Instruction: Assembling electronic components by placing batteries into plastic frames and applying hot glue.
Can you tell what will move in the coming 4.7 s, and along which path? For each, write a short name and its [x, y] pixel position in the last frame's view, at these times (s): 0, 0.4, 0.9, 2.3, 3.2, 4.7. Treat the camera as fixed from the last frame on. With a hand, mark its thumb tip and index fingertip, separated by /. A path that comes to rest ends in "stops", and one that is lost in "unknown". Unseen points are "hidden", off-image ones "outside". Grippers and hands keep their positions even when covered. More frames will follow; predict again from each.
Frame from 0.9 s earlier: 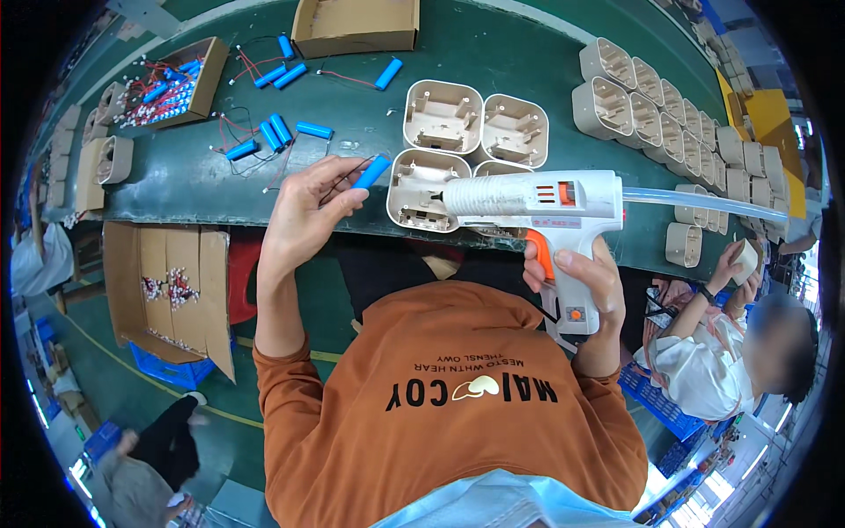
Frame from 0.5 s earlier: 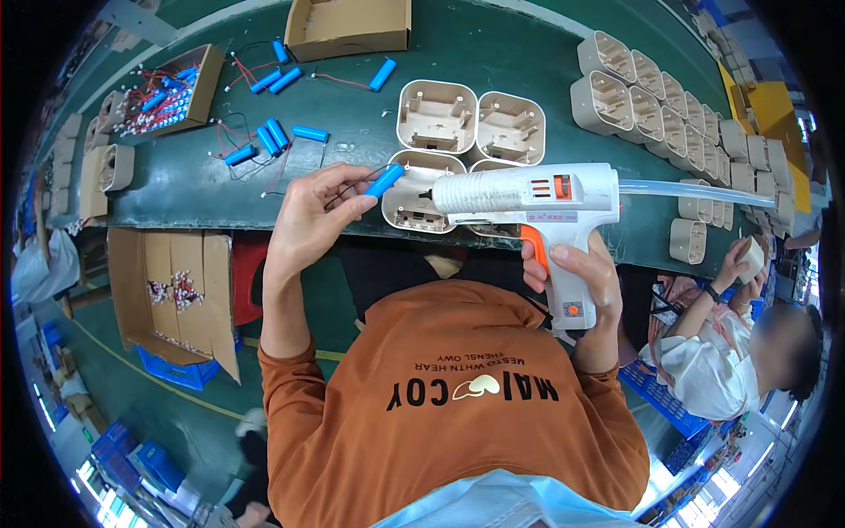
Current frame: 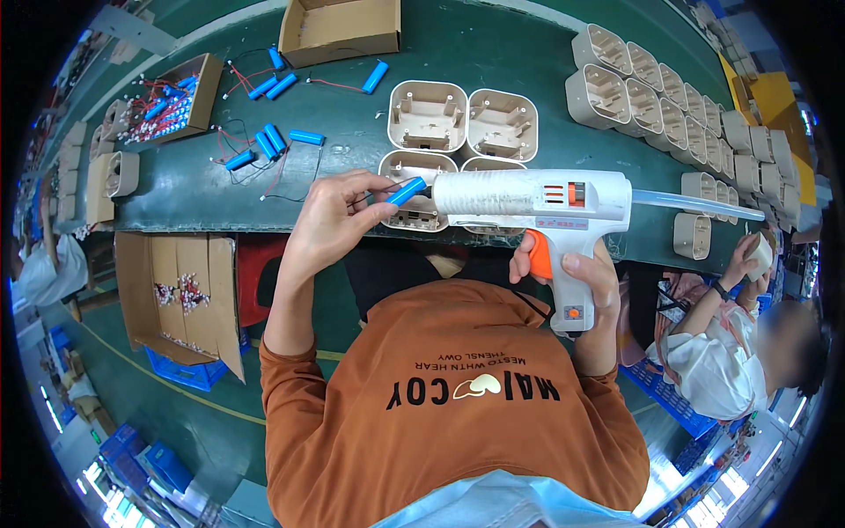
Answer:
white hot glue gun: [554, 209] [586, 210] [602, 207] [475, 174] [624, 193] [629, 223]
blue battery with wires: [405, 193] [418, 193] [428, 199] [410, 196] stops
blue battery with wires: [306, 137] [306, 137] [306, 137] [306, 137] hidden [462, 195]
left hand: [388, 210]/[392, 188] [393, 196]/[395, 191] [399, 200]/[399, 203] [407, 234]/[402, 226] [267, 141]/[263, 122] [453, 203]/[452, 183]
right hand: [570, 260]/[533, 215] [602, 258]/[564, 218] [616, 253]/[577, 216] [475, 224]/[506, 211] [651, 236]/[605, 215] [646, 277]/[599, 244]

